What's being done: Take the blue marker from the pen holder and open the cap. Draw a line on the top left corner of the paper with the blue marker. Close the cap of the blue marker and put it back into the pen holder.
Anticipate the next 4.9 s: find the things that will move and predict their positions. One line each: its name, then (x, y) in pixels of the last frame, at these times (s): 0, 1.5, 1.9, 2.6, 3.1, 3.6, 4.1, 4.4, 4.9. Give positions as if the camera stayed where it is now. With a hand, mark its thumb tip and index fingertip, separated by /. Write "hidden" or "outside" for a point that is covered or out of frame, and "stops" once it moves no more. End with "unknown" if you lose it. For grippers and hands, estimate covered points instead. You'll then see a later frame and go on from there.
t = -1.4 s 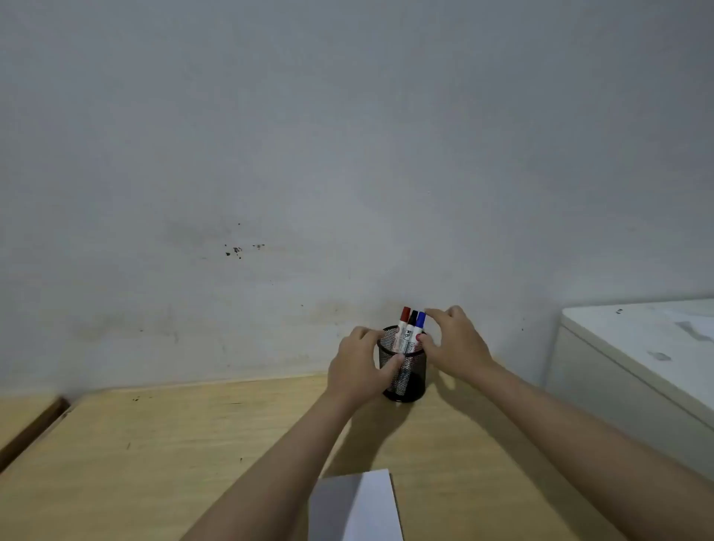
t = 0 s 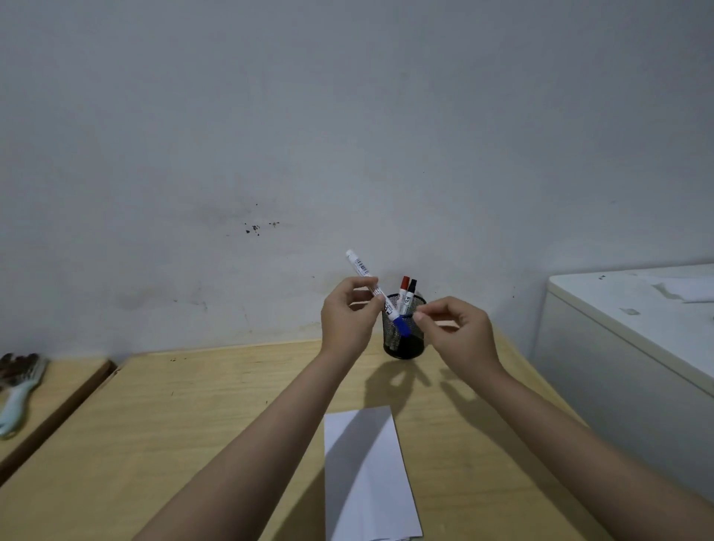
white marker with blue ink: (376, 291) (412, 310) (406, 337) (376, 400) (373, 402) (368, 406) (380, 401) (393, 391) (418, 369)
blue marker cap: (402, 327) (336, 369) (340, 388) (336, 386) (336, 386) (336, 386) (336, 386) (336, 386) (348, 362)
left hand: (382, 296)/(380, 283) (339, 373)/(344, 364) (341, 384)/(334, 364) (336, 446)/(329, 413) (328, 447)/(329, 417) (329, 447)/(329, 416) (329, 448)/(329, 417) (332, 394)/(334, 367) (343, 364)/(345, 360)
right hand: (417, 313)/(418, 315) (392, 315)/(394, 324) (380, 343)/(384, 347) (350, 402)/(351, 403) (344, 406)/(346, 407) (340, 412)/(344, 413) (353, 403)/(354, 406) (366, 385)/(372, 387) (390, 359)/(395, 364)

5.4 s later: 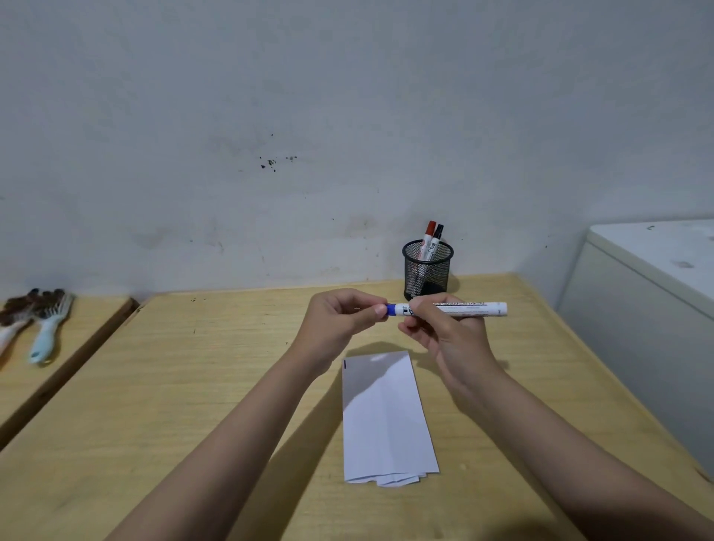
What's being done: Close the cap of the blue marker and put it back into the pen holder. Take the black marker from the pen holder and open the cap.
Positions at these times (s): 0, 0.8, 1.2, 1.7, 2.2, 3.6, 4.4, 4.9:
white marker with blue ink: (448, 309) (431, 279) (448, 228) (440, 259) (432, 262) stops
blue marker cap: (389, 309) (415, 265) (474, 181) (454, 233) (445, 232) stops
white marker with black ink: (427, 260) (427, 260) (427, 260) (427, 260) (425, 256) (430, 254) (456, 260) (419, 316)
black marker cap: (438, 231) (438, 231) (438, 231) (438, 231) (432, 230) (379, 287) (352, 315) (352, 335)
left hand: (385, 311)/(388, 305) (409, 270)/(402, 258) (424, 252)/(409, 236) (429, 252)/(413, 251) (428, 255)/(414, 243) (391, 294)/(386, 284) (355, 320)/(357, 314) (346, 338)/(342, 318)
right hand: (409, 301)/(413, 304) (419, 281)/(420, 262) (458, 196)/(474, 172) (443, 241)/(457, 227) (425, 231)/(430, 225) (429, 235)/(428, 256) (428, 259)/(424, 269) (385, 321)/(388, 320)

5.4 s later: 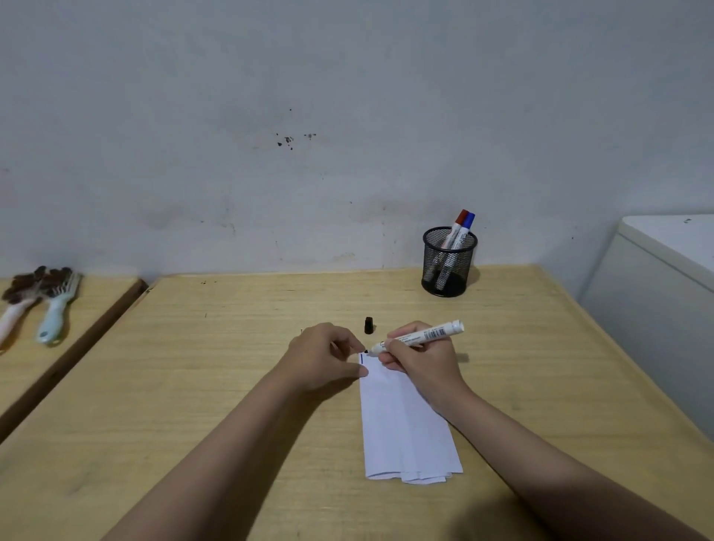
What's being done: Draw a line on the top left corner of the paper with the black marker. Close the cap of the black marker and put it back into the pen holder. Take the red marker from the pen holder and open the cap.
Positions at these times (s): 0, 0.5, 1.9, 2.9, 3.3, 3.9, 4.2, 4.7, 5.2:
white marker with black ink: (417, 338) (407, 339) (473, 302) (461, 262) (508, 196) (470, 232) (463, 237) stops
black marker cap: (369, 325) (369, 325) (397, 296) (418, 264) (503, 167) (476, 216) (472, 215) (466, 212) (466, 212)
white marker with red ink: (446, 247) (446, 247) (446, 247) (446, 247) (446, 247) (446, 247) (441, 240) (433, 222) (460, 237)
red marker cap: (462, 216) (462, 216) (462, 216) (462, 216) (462, 216) (462, 216) (449, 213) (466, 252) (439, 269)
left hand: (370, 373)/(366, 356) (369, 369)/(364, 351) (389, 301)/(393, 292) (416, 261)/(413, 254) (446, 217)/(431, 212) (453, 239)/(432, 235) (451, 238)/(437, 237) (437, 229)/(435, 217) (451, 264)/(446, 255)
right hand: (387, 343)/(388, 340) (380, 349)/(382, 347) (432, 299)/(434, 297) (436, 269)/(449, 265) (487, 195)/(501, 149) (464, 220)/(470, 199) (445, 210)/(450, 208) (465, 261)/(471, 260) (452, 240)/(454, 255)

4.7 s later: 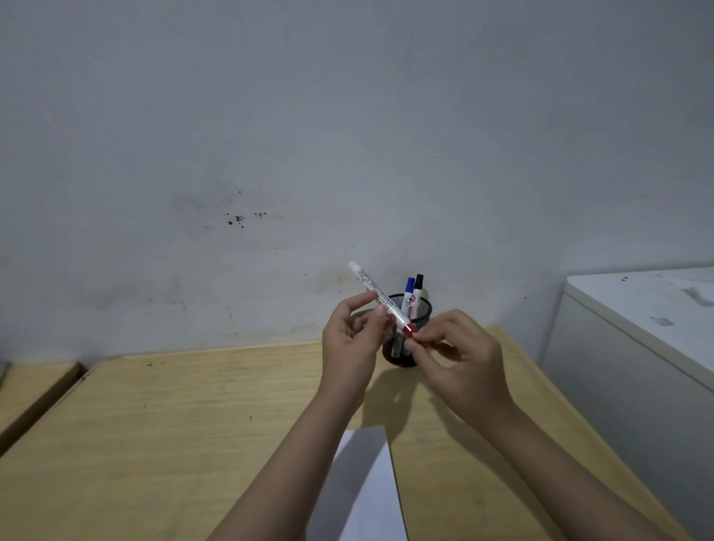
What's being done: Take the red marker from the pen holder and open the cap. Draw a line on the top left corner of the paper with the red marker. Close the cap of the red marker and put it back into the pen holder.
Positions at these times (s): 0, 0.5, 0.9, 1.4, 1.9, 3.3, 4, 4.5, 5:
white marker with red ink: (382, 298) (406, 317) (406, 329) (424, 326) (402, 363) (365, 427) (396, 398) (412, 389) (384, 355)
red marker cap: (412, 331) (385, 352) (362, 369) (323, 360) (315, 398) (312, 405) (321, 397) (349, 393) (338, 372)
left hand: (383, 308)/(380, 295) (394, 349)/(388, 340) (371, 377)/(363, 371) (320, 364)/(321, 369) (319, 409)/(318, 397) (320, 468)/(316, 440) (319, 394)/(326, 391) (344, 396)/(348, 386) (337, 372)/(337, 361)
right hand: (412, 340)/(418, 340) (394, 323)/(398, 337) (389, 321)/(385, 342) (398, 325)/(390, 334) (372, 369)/(373, 376) (331, 437)/(336, 443) (360, 393)/(361, 396) (368, 383)/(367, 388) (363, 373)/(379, 374)

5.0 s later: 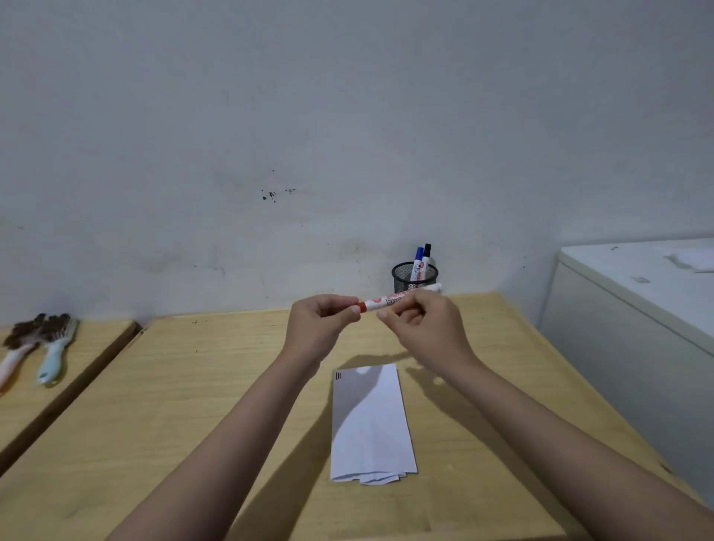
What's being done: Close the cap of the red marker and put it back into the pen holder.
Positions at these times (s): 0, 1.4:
white marker with red ink: (396, 298) (426, 276)
red marker cap: (360, 307) (432, 251)
left hand: (359, 309)/(359, 302) (419, 273)/(399, 280)
right hand: (380, 309)/(392, 311) (426, 252)/(434, 236)

